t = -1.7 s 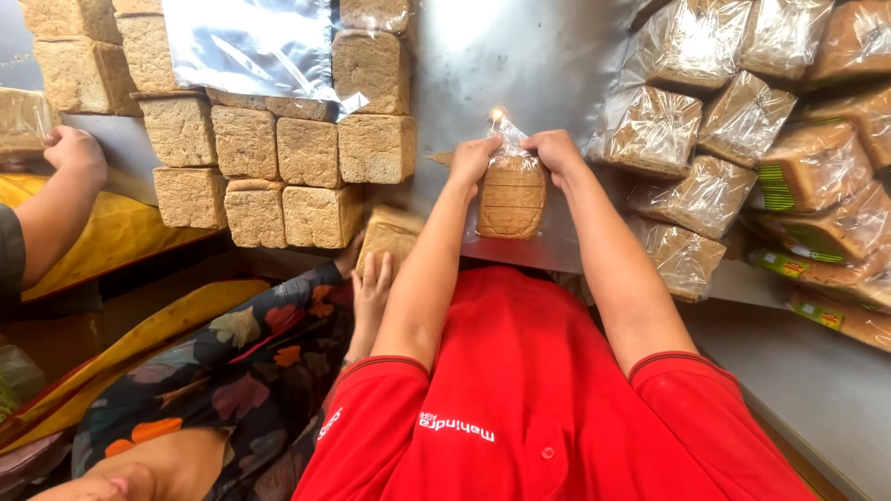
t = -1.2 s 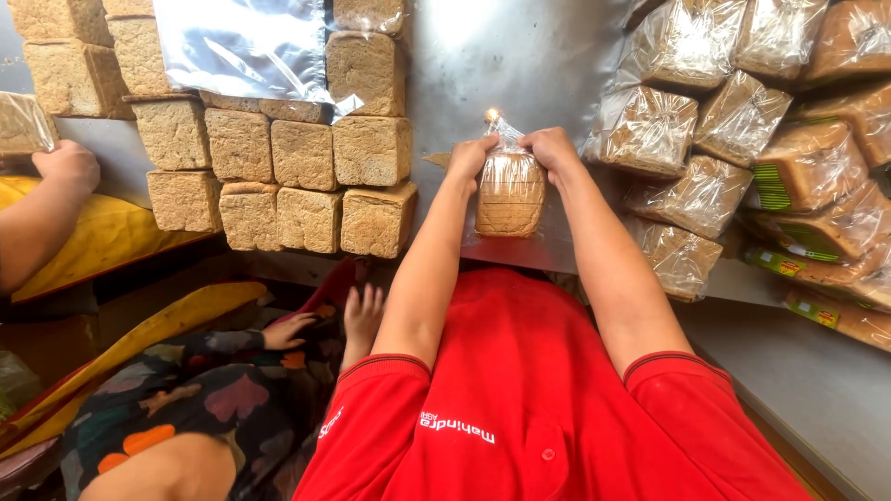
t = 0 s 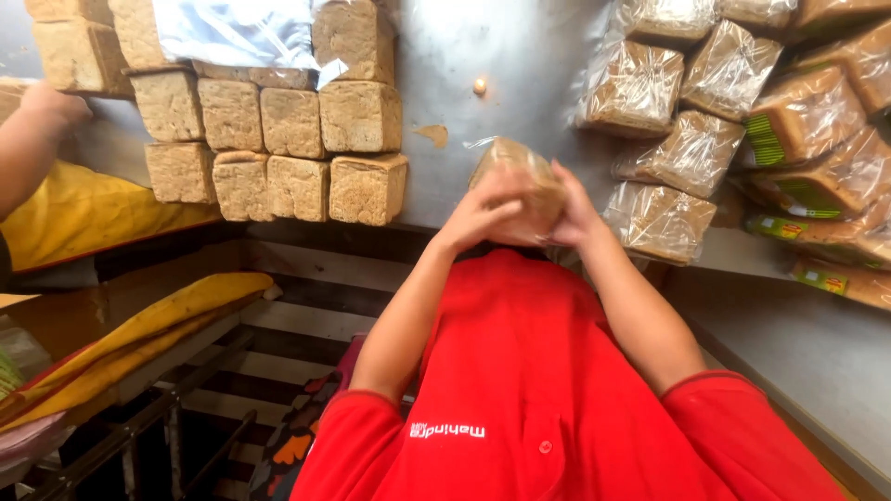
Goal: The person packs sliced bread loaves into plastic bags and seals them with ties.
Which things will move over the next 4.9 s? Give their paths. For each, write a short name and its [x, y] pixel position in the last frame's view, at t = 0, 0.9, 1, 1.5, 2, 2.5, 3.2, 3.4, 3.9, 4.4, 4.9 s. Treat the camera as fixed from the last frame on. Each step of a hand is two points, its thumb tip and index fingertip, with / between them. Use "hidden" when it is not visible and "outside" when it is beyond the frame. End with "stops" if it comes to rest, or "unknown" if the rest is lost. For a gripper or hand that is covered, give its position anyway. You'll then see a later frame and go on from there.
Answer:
sliced bread loaf in clear wrap: [518, 192] [524, 140] [526, 140] [534, 185] [531, 194] [519, 152] [517, 145] [528, 171] [541, 209] [606, 164] [608, 158]
left hand: [507, 200]/[516, 188] [483, 104]/[491, 103] [485, 103]/[492, 103] [505, 138]/[515, 135] [507, 161]/[508, 139] [485, 112]/[492, 108] [485, 95]/[495, 105] [510, 122]/[516, 130] [513, 177]/[507, 162] [515, 202]/[517, 193] [364, 47]/[336, 11]
right hand: [557, 163]/[516, 172] [558, 126]/[522, 121] [558, 125]/[521, 120] [579, 145]/[536, 142] [580, 178]/[532, 166] [555, 137]/[508, 139] [550, 126]/[507, 131] [562, 147]/[521, 147] [585, 210]/[547, 203] [631, 196]/[604, 178] [538, 173]/[519, 180]

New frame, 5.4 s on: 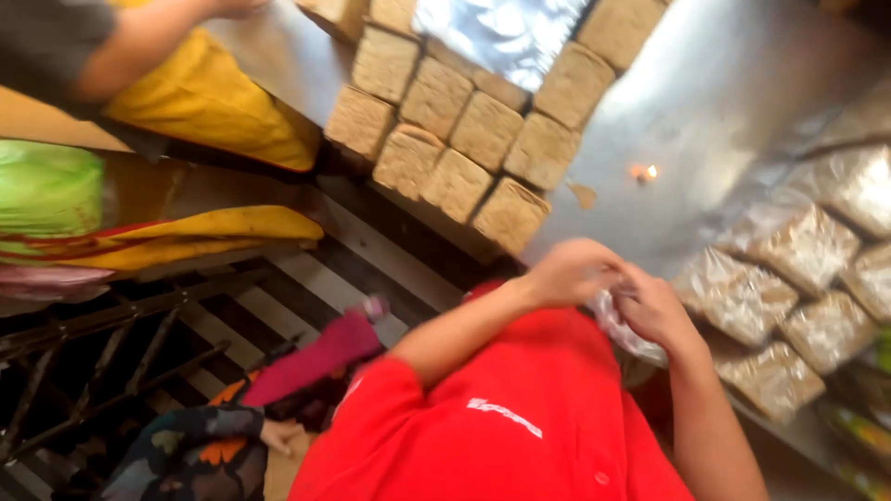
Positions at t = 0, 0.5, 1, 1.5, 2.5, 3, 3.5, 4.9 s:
sliced brown bread loaf: [511, 216] [516, 218] [582, 257] [592, 265] stops
clear plastic bag: [622, 323] [619, 344] [651, 378] [652, 365] [636, 383] [647, 407] [643, 389] [611, 307]
left hand: [609, 279]/[607, 273] [506, 212]/[504, 207] [579, 253]/[591, 214] [647, 336]/[650, 329] [599, 324]/[598, 322] [633, 335]/[637, 296] [626, 324]/[615, 317] [561, 279]/[559, 278]
right hand: [621, 292]/[611, 267] [619, 324]/[610, 307] [650, 341]/[644, 341] [675, 342]/[674, 351] [686, 334]/[684, 335] [648, 344]/[643, 334] [652, 327]/[649, 323] [626, 241]/[626, 244]

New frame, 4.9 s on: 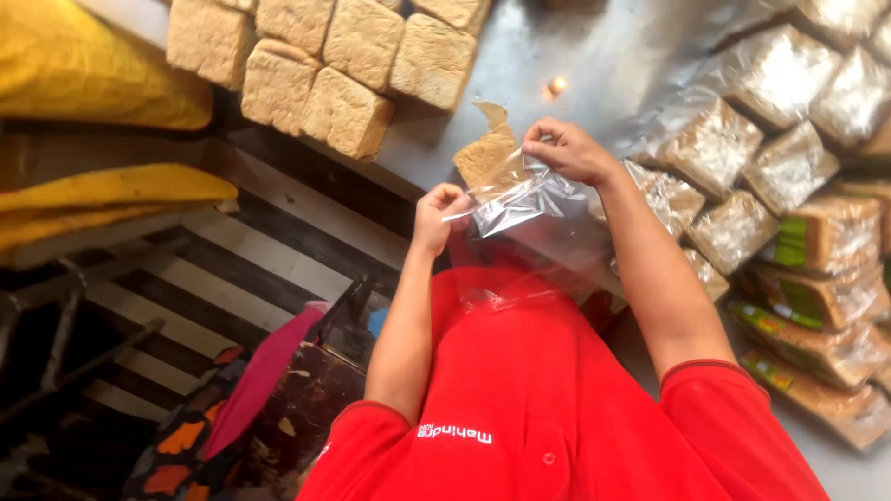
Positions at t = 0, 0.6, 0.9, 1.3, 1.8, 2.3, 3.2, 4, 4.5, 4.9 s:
sliced brown bread loaf: [490, 167] [505, 164] [517, 185] [538, 252] [565, 273] [512, 205] [517, 194] [523, 181] [524, 187] [529, 175]
clear plastic bag: [518, 223] [510, 163] [523, 182] [545, 252] [558, 256] [514, 194] [513, 190] [520, 167] [524, 180] [524, 170]
left hand: [469, 200]/[467, 200] [455, 157]/[463, 161] [467, 180]/[470, 173] [508, 214]/[507, 213] [538, 141]/[545, 139] [487, 148]/[488, 142] [485, 121]/[487, 105] [481, 155]/[476, 108] [524, 160]/[539, 150] [516, 218]/[527, 210]
right hand: [525, 150]/[527, 154] [516, 132]/[520, 129] [537, 184]/[541, 178] [534, 244]/[540, 226] [626, 185]/[630, 177] [553, 235]/[552, 230] [541, 235]/[543, 230] [554, 188]/[584, 155] [573, 207]/[560, 202] [531, 210]/[526, 192]

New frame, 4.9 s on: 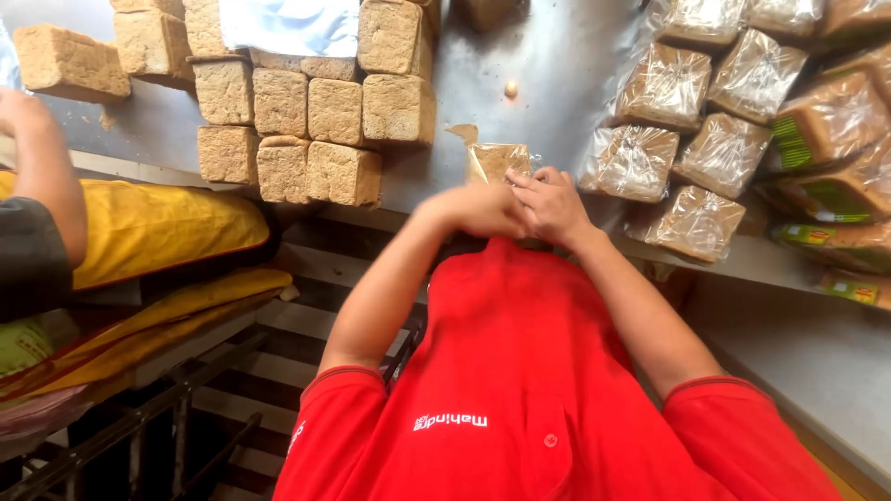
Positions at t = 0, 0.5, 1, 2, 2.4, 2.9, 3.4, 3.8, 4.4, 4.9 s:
sliced brown bread loaf: [498, 171] [501, 184] [502, 179] [518, 164] [517, 162] [521, 158] [521, 198] [555, 213] [552, 158] [551, 157]
clear plastic bag: [501, 170] [503, 197] [502, 181] [518, 151] [517, 148] [521, 158] [521, 198] [551, 209] [548, 151] [549, 152]
left hand: [508, 215]/[517, 204] [501, 188]/[502, 178] [522, 220]/[514, 212] [509, 110]/[509, 120] [504, 100]/[505, 109] [513, 146]/[497, 162] [502, 154]/[498, 158] [496, 189]/[487, 168] [521, 119]/[530, 124] [523, 104]/[531, 123]
right hand: [521, 203]/[511, 189] [527, 200]/[516, 196] [529, 225]/[518, 204] [530, 109]/[528, 121] [524, 105]/[522, 115] [530, 150]/[546, 166] [558, 173]/[546, 187] [591, 190]/[539, 183] [590, 152]/[545, 143] [588, 153]/[546, 146]

